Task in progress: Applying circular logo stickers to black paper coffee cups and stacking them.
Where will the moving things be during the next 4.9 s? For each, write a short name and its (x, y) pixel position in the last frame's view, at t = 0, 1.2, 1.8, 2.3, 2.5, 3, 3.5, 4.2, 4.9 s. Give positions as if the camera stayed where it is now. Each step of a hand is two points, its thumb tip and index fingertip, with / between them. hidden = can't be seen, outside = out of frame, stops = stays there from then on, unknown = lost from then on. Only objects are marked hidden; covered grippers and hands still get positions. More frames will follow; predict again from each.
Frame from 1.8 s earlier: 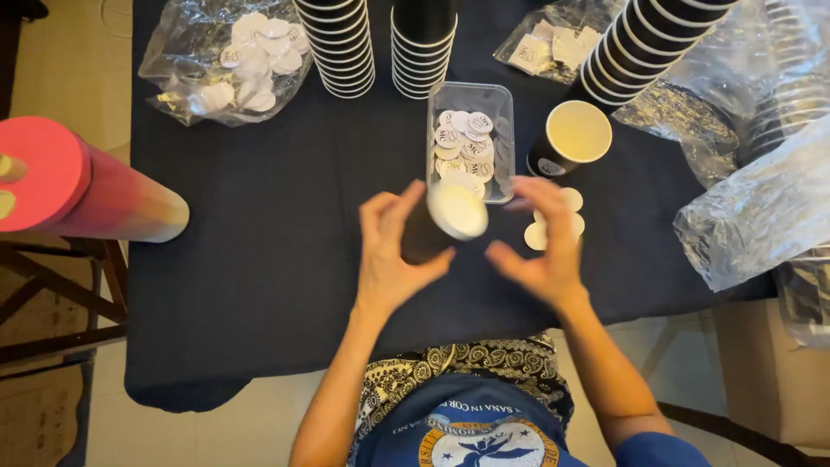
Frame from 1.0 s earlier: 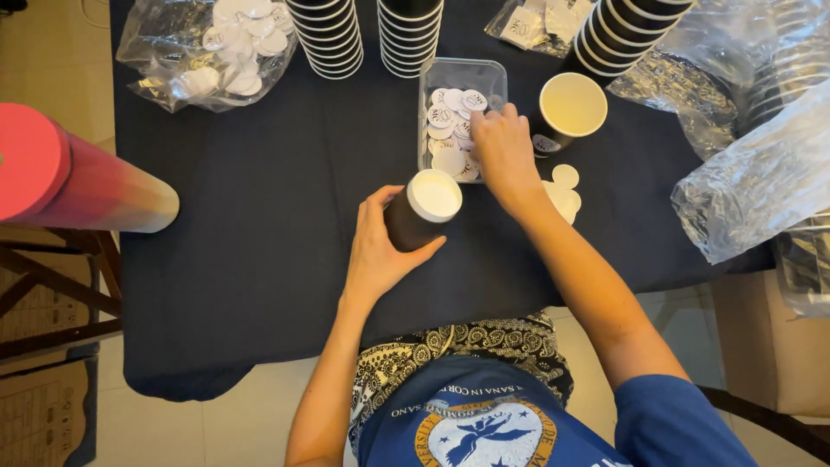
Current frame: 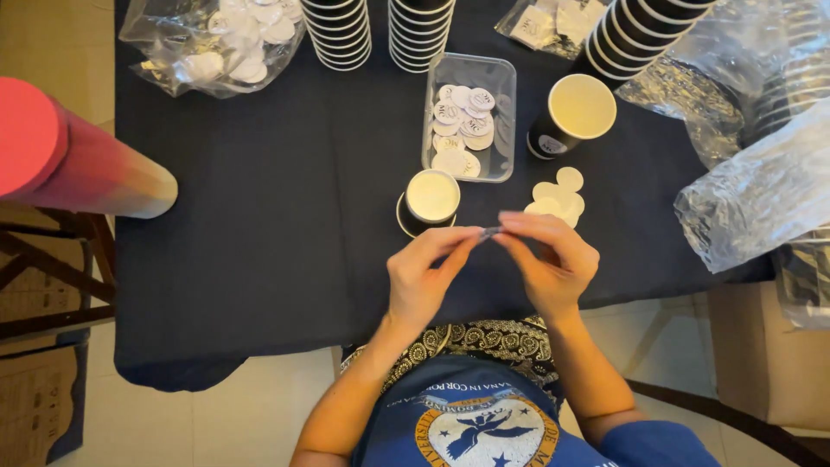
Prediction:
round white logo sticker: (490, 232) (479, 259) (497, 257) (478, 239) (481, 254) (482, 277) (484, 279) (476, 257) (487, 251)
round sticker backing paper: hidden hidden hidden hidden hidden hidden hidden (487, 263) (553, 202)
left hand: (480, 242)/(478, 228) (478, 265)/(473, 253) (480, 263)/(482, 251) (479, 263)/(473, 249) (478, 267)/(472, 254) (483, 280)/(478, 269) (484, 281)/(479, 270) (481, 269)/(479, 267) (470, 258)/(466, 259)
right hand: (494, 233)/(506, 223) (476, 282)/(484, 265) (499, 267)/(513, 251) (472, 262)/(479, 255) (473, 271)/(483, 256) (477, 295)/(484, 275) (478, 300)/(485, 279) (479, 275)/(485, 271) (566, 206)/(570, 201)

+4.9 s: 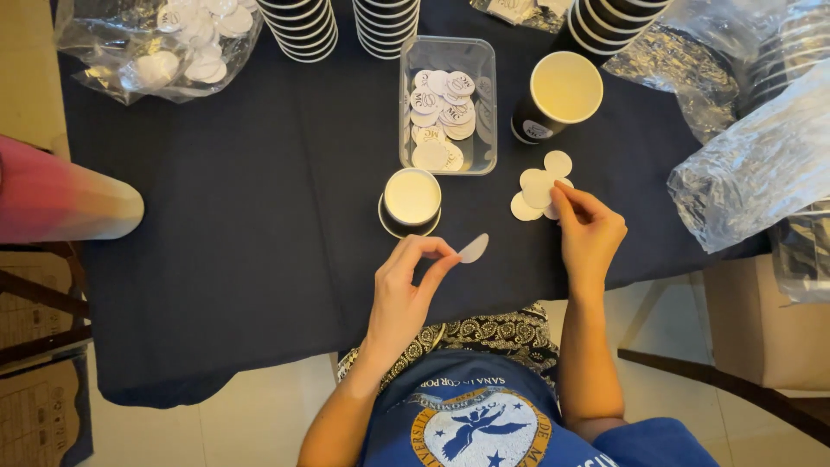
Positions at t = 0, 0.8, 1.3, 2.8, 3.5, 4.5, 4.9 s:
black paper cup: (411, 202) (411, 202) (411, 202) (423, 202) (440, 255) (435, 231) (437, 232)
round white logo sticker: (473, 248) (446, 286) (459, 247) (511, 218) hidden (449, 271) (448, 255)
left hand: (455, 257)/(452, 257) (462, 278)/(476, 289) (453, 258)/(439, 231) (444, 219)/(413, 155) (465, 292)/(431, 233) (412, 219)/(416, 190) (415, 227)/(415, 193)
right hand: (555, 190)/(560, 185) (454, 275)/(457, 271) (476, 246)/(478, 242) (524, 240)/(531, 226) (448, 281)/(493, 176) (468, 269)/(471, 262) (468, 256)/(471, 247)

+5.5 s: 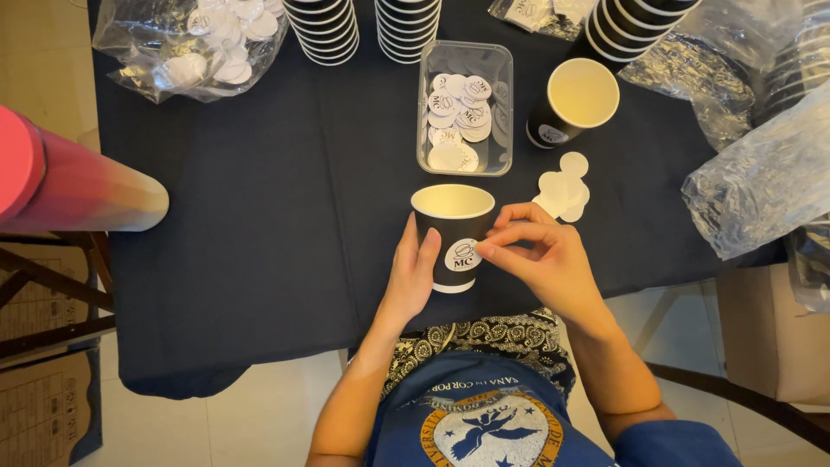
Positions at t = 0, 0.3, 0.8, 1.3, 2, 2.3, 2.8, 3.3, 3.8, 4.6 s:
black paper cup: (453, 236) (453, 235) (465, 240) (453, 235) (553, 164) (624, 50) (591, 90) stops
stack of black paper cups: (406, 31) (406, 31) (406, 31) (406, 31) (406, 31) (406, 31) (406, 31) (386, 111) (375, 157) (352, 174)
black paper cup: hidden hidden hidden hidden hidden hidden hidden hidden (459, 178) (363, 175)
left hand: (434, 229)/(434, 197) (440, 234)/(431, 201) (450, 239)/(444, 205) (445, 235)/(435, 200) (418, 229)/(420, 189) (384, 211)/(388, 179) (396, 193)/(392, 160) (417, 199)/(395, 157) (398, 181)/(334, 144) (305, 157)/(355, 155)
right hand: (481, 253)/(484, 243) (472, 256)/(487, 241) (457, 256)/(485, 179) (452, 268)/(475, 175) (498, 204)/(608, 119) (563, 59)/(682, 28) unknown

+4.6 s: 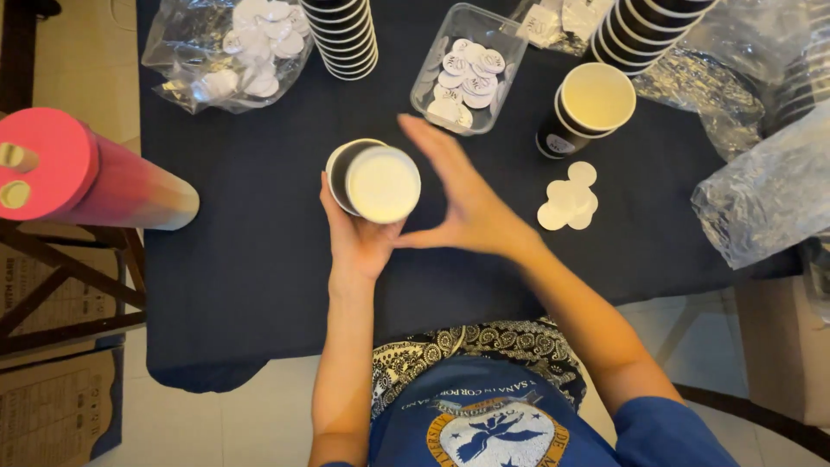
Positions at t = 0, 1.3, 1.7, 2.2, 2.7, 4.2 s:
stack of black paper cups: (367, 180) (311, 150) (320, 159) (322, 158) (311, 141) (311, 141)
black paper cup: (377, 182) (298, 116) (301, 114) (303, 111) (431, 158) (428, 174)
left hand: (324, 163)/(371, 163) (349, 163)/(274, 142) (360, 167)/(275, 146) (366, 169)/(290, 140) (451, 215)/(360, 161) (453, 202)/(392, 152)
right hand: (392, 242)/(406, 122) (271, 146)/(300, 76) (277, 151)/(293, 74) (279, 143)/(293, 64) (482, 109)/(428, 115) (475, 149)/(477, 135)

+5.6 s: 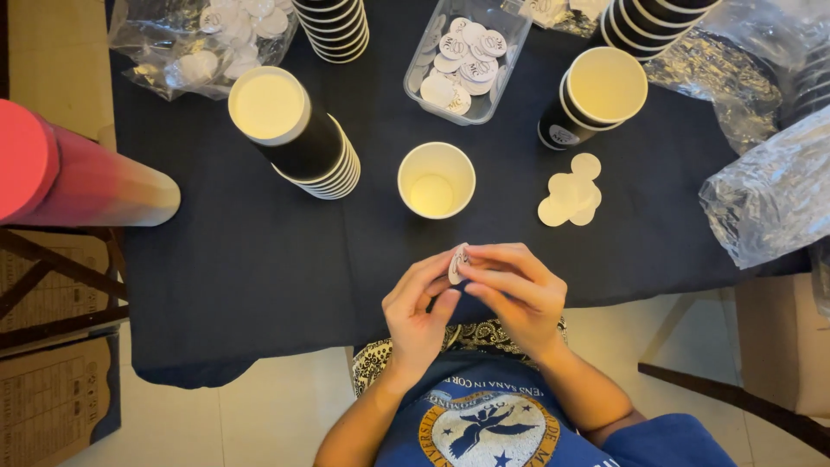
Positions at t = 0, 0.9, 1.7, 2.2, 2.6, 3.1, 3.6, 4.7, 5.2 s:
round white logo sticker: (458, 263) (461, 260) (470, 272) (466, 269) (468, 270) (470, 267) (464, 264) (462, 245) (473, 246)
round sticker backing paper: hidden hidden hidden hidden hidden hidden (470, 269) (560, 205) (560, 205)
left hand: (457, 273)/(457, 256) (452, 266)/(447, 254) (479, 293)/(468, 268) (473, 284)/(463, 265) (474, 285)/(465, 265) (477, 284)/(472, 263) (465, 281)/(466, 269) (455, 263)/(453, 256) (460, 260)/(446, 246)
right hand: (461, 279)/(464, 267) (466, 260)/(470, 257) (465, 298)/(471, 273) (463, 296)/(470, 268) (464, 298)/(472, 269) (466, 295)/(474, 265) (462, 286)/(470, 264) (468, 270)/(477, 254) (484, 251)/(495, 234)

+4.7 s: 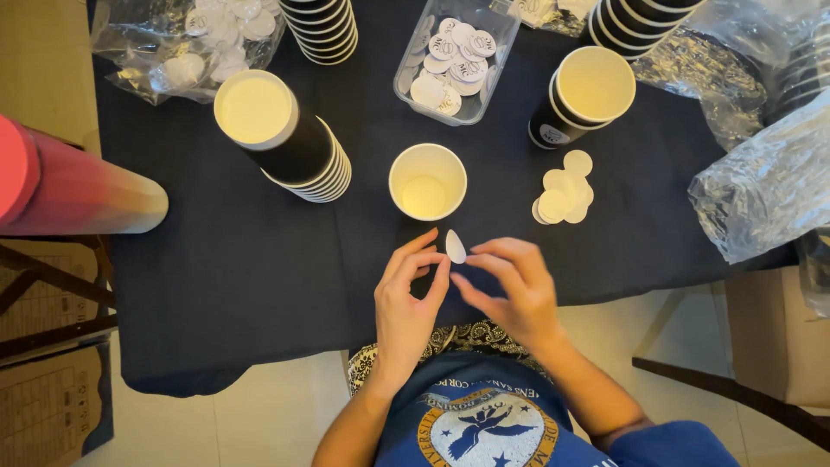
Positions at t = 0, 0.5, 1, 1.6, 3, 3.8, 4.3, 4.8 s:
black paper cup: (428, 183) (428, 183) (428, 183) (428, 183) (461, 228) (462, 253) (450, 232) (449, 229)
round white logo sticker: (455, 246) (467, 247) (462, 259) (480, 266) (467, 250) (462, 255) (458, 259) (455, 242)
left hand: (449, 264)/(446, 257) (454, 261)/(440, 247) (449, 274)/(444, 271) (428, 247)/(375, 164) (448, 213)/(454, 191) (452, 293)/(462, 230) (445, 245)/(444, 203) (444, 231)/(441, 198)
right hand: (462, 271)/(470, 255) (478, 251)/(488, 234) (479, 261)/(482, 254) (500, 264)/(504, 262) (487, 255)/(493, 261) (492, 333)/(494, 327) (479, 264)/(484, 265) (475, 249)/(478, 246)

